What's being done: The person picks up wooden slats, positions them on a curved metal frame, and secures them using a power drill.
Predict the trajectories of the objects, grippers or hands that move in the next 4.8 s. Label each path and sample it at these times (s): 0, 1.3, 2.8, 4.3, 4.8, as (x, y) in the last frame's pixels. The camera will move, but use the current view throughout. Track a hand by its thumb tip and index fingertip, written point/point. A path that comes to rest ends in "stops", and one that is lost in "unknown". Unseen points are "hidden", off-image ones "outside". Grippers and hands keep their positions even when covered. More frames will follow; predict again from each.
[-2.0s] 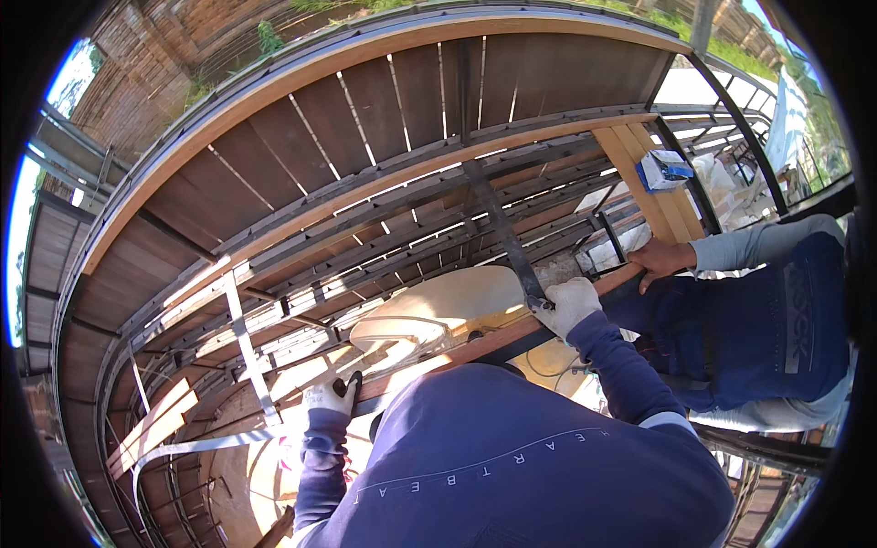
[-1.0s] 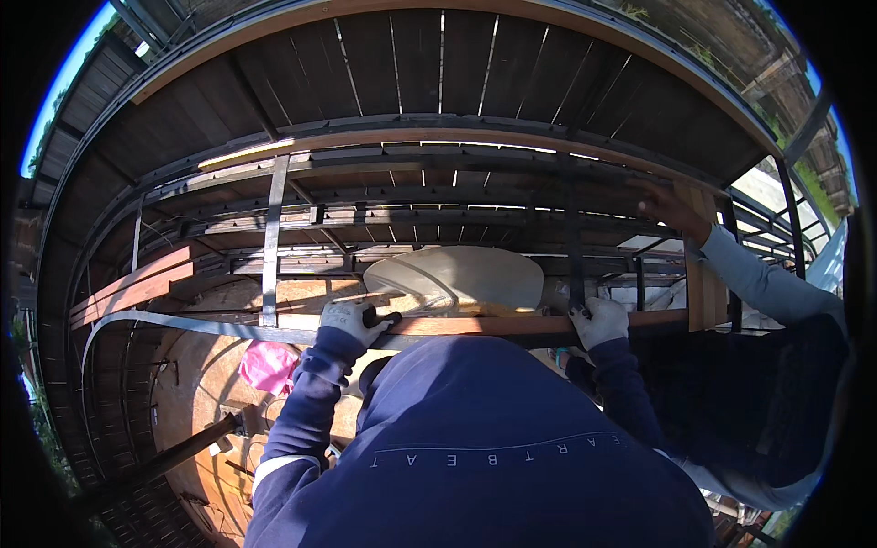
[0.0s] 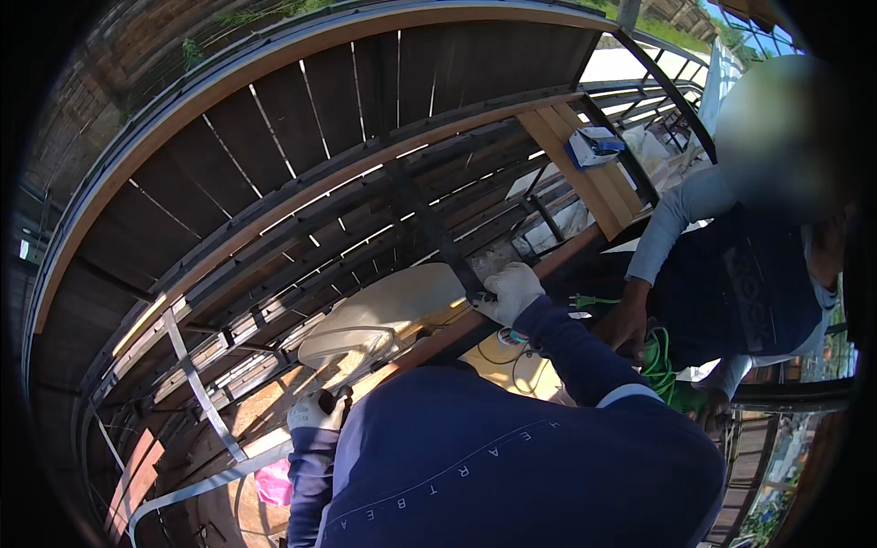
long reddish-brown wooden slat: (438, 341) (375, 360) (405, 356) stops
left hand: (346, 398)/(330, 402) (309, 393)/(296, 398) (249, 97)/(212, 47) (326, 243)/(301, 200) (338, 262)/(315, 230)
right hand: (476, 302)/(495, 297) (513, 269)/(514, 271) (488, 296)/(500, 290) stops

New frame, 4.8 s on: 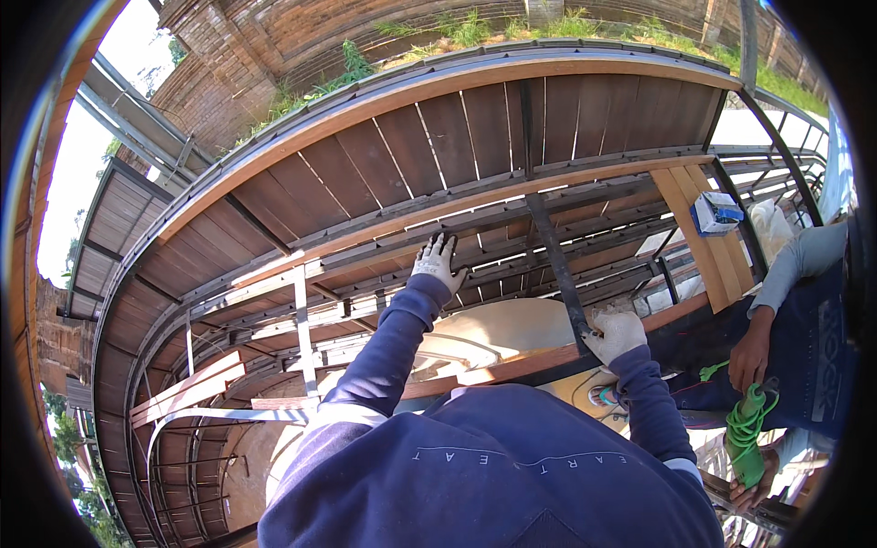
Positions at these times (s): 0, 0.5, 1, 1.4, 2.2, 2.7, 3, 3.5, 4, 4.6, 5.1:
left hand: (463, 271)/(450, 239) (473, 264)/(464, 233) (475, 246)/(464, 217) (482, 277)/(466, 244) (423, 387)/(408, 389) (427, 384)/(412, 388) (426, 386)/(412, 386) (423, 385)/(408, 390) (424, 385)/(408, 391) (425, 384)/(413, 387) (432, 380)/(420, 374)

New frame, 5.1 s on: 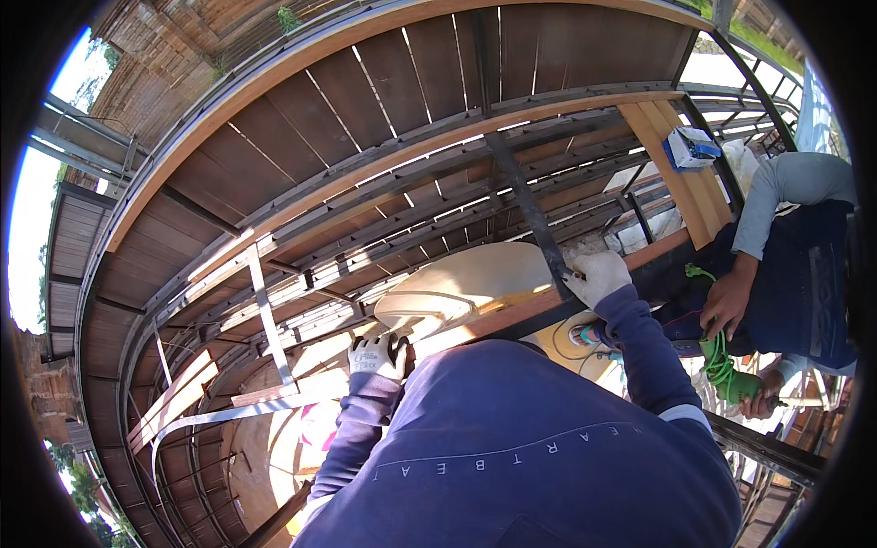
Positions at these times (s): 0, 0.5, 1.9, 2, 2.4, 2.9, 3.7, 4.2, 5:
left hand: (407, 345)/(394, 339) (446, 334)/(437, 336) (456, 331)/(437, 341) (456, 332)/(437, 341) (460, 330)/(437, 340) stops
right hand: (565, 274)/(582, 274) (565, 273)/(582, 274) (457, 212)/(452, 183) (458, 239)/(452, 216) (506, 313)/(505, 299) stops

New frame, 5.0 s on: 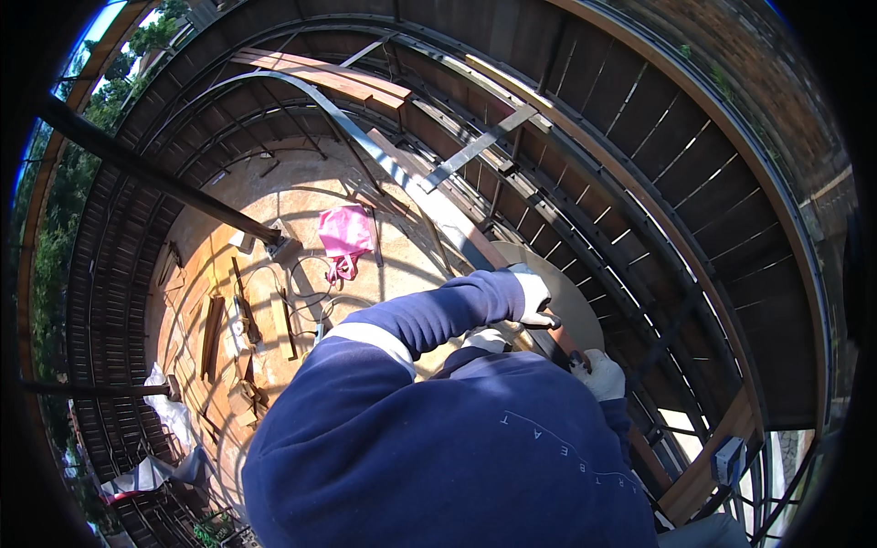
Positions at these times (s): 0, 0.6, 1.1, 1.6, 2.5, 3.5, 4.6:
long reddish-brown wooden slat: (563, 337) (567, 343) (556, 336) (572, 357) (570, 351) (575, 365) (585, 372)
left hand: (553, 323)/(530, 306) (552, 325)/(530, 306) (533, 307)/(524, 293) (524, 295)/(519, 287) (516, 282)/(512, 277) (552, 329)/(540, 316) (572, 372)/(565, 348)
right hand: (574, 357)/(586, 359) (575, 357)/(586, 360) (574, 359)/(586, 358) (629, 417)/(629, 432) (631, 411)/(623, 429) (634, 410)/(626, 428) (626, 417)/(630, 431)

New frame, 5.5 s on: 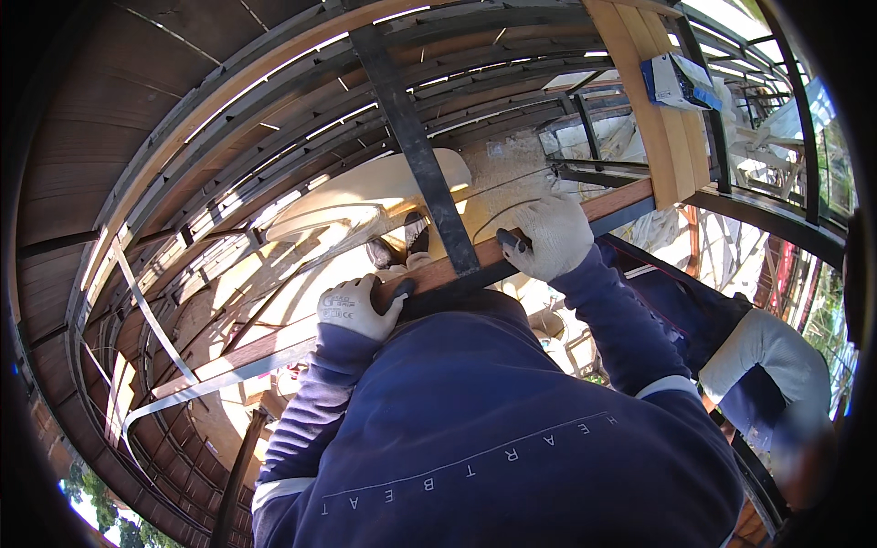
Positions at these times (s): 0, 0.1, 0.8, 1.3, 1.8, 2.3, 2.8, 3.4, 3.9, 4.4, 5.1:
long reddish-brown wooden slat: (429, 277) (423, 277) (411, 287) (411, 294) (411, 296) (390, 298) (377, 305) (378, 307) (390, 299) (399, 296) (380, 284)
left hand: (399, 299)/(374, 290) (400, 305)/(370, 291) (401, 323)/(372, 285) (389, 322)/(376, 296) (365, 307)/(374, 308) (370, 324)/(352, 295) (352, 344)/(319, 310) (332, 329)/(320, 317) (325, 326)/(314, 316) (329, 326)/(314, 322) (352, 335)/(311, 289)
right hand: (506, 242)/(519, 224) (512, 260)/(514, 219) (518, 268)/(517, 222) (520, 270)/(515, 219) (521, 265)/(515, 214) (520, 256)/(512, 212) (522, 263)/(508, 208) (500, 271)/(499, 209) (509, 280)/(508, 206) (518, 272)/(510, 212) (517, 260)/(517, 216)

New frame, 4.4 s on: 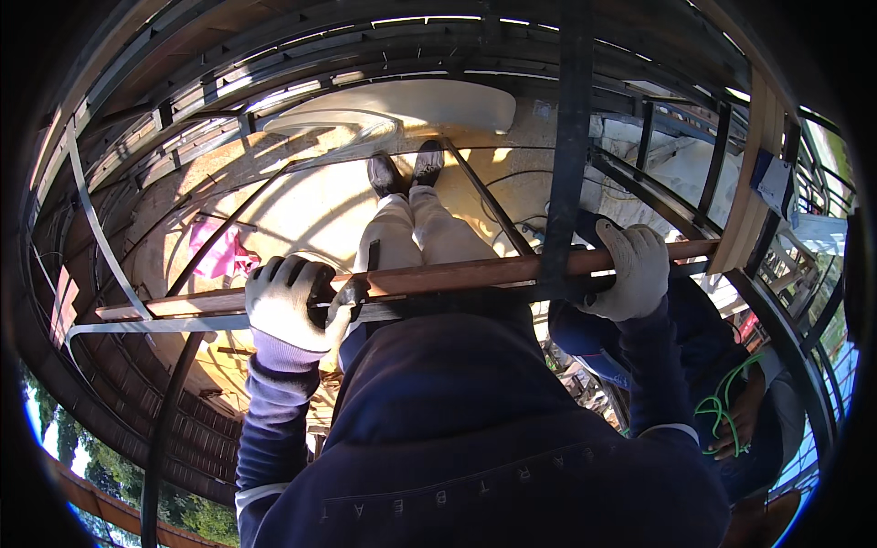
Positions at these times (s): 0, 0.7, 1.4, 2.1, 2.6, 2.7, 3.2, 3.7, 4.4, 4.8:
long reddish-brown wooden slat: (452, 275) (431, 250) (421, 236) (421, 234) (431, 241) (431, 243) (432, 247) stops
left hand: (348, 288)/(326, 276) (370, 299)/(335, 234) (374, 277)/(337, 239) (371, 271)/(338, 233) (374, 275)/(334, 230) (376, 280)/(337, 230) (384, 286)/(343, 250) (387, 292)/(338, 242) stops
right hand: (580, 285)/(604, 225) (582, 271)/(608, 232) (578, 263)/(610, 239) (577, 261)/(611, 236) (572, 271)/(607, 235) (573, 270)/(608, 239) stops

